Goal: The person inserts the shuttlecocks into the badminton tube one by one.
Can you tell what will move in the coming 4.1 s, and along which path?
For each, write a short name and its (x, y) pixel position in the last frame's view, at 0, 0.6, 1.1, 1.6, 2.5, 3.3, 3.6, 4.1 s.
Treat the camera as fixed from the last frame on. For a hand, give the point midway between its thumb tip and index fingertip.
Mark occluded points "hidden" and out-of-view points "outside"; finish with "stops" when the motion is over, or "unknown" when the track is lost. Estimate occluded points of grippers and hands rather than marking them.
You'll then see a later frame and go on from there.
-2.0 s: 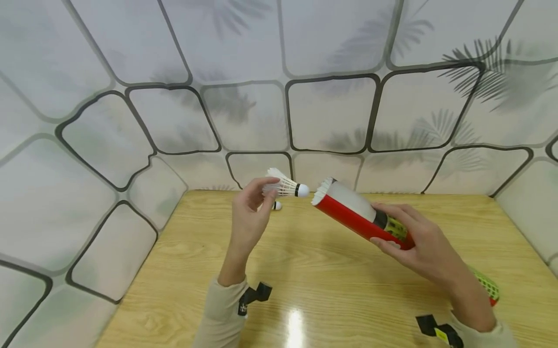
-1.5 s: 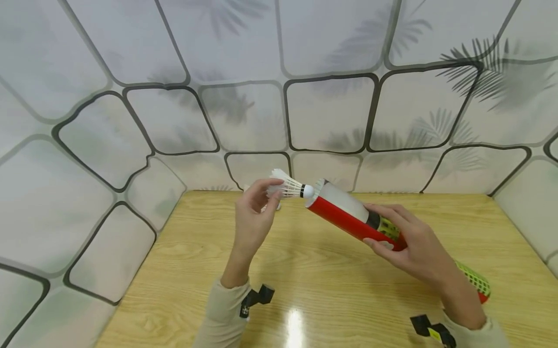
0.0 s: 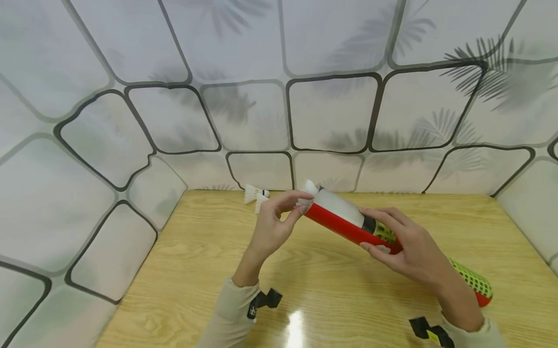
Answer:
white feather shuttlecock: (260, 204) (260, 204) (260, 204) (260, 204) (260, 204) (260, 204) (273, 205) (270, 206)
left hand: (309, 203) (312, 201) (312, 202) (312, 202) (276, 190) (263, 199) (266, 203) (263, 206)

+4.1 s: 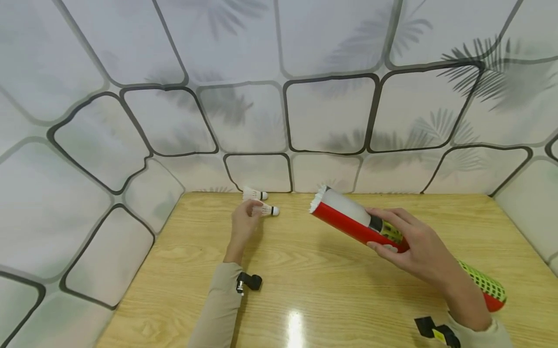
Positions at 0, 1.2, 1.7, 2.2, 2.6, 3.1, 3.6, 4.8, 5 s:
white feather shuttlecock: (268, 210) (259, 194) (253, 194) hidden hidden (291, 209) (299, 206) (303, 204) (295, 208)
left hand: (261, 208) (258, 191) (259, 188) (269, 191) (279, 194) (300, 196) (308, 198) (313, 198) (313, 198)

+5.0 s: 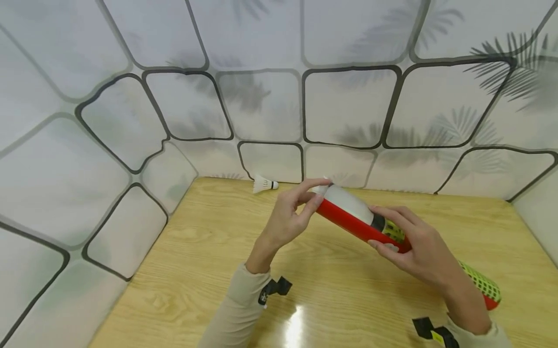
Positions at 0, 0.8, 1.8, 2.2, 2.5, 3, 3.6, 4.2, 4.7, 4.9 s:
red and green badminton tube: (394, 234) (396, 237) (411, 232) (415, 231) (420, 230) (426, 228) (431, 227) (430, 228) (425, 228) (420, 229)
white feather shuttlecock: (264, 185) (264, 185) (264, 185) (264, 185) (264, 185) (271, 185) (271, 188) (276, 176) (286, 166) (294, 169)
left hand: (326, 190) (328, 192) (296, 176) (280, 176) (268, 177) (264, 185) (262, 187) (261, 177) (265, 170) (271, 172)
right hand: (370, 227) (370, 229) (388, 223) (394, 221) (398, 219) (403, 217) (410, 216) (408, 216) (402, 217) (399, 218)

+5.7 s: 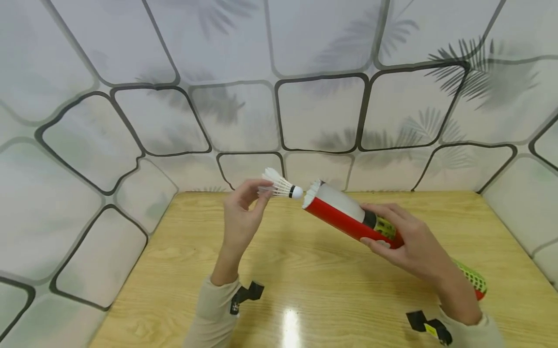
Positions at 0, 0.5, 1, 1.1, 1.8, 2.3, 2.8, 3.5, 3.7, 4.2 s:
red and green badminton tube: (385, 231) (382, 233) (379, 234) (380, 234) (379, 235) (377, 235) (375, 237) (375, 240) (374, 241) (379, 252)
white feather shuttlecock: (281, 187) (295, 191) (299, 196) (300, 196) (301, 194) (300, 196) (297, 200) (297, 201) hidden hidden
left hand: (272, 189) (287, 196) (299, 202) (299, 202) (303, 204) (302, 205) (302, 206) (302, 206) (299, 203) (263, 195)
right hand: (363, 224) (358, 226) (355, 228) (355, 228) (354, 228) (352, 230) (349, 232) (349, 232) (348, 230) (338, 232)

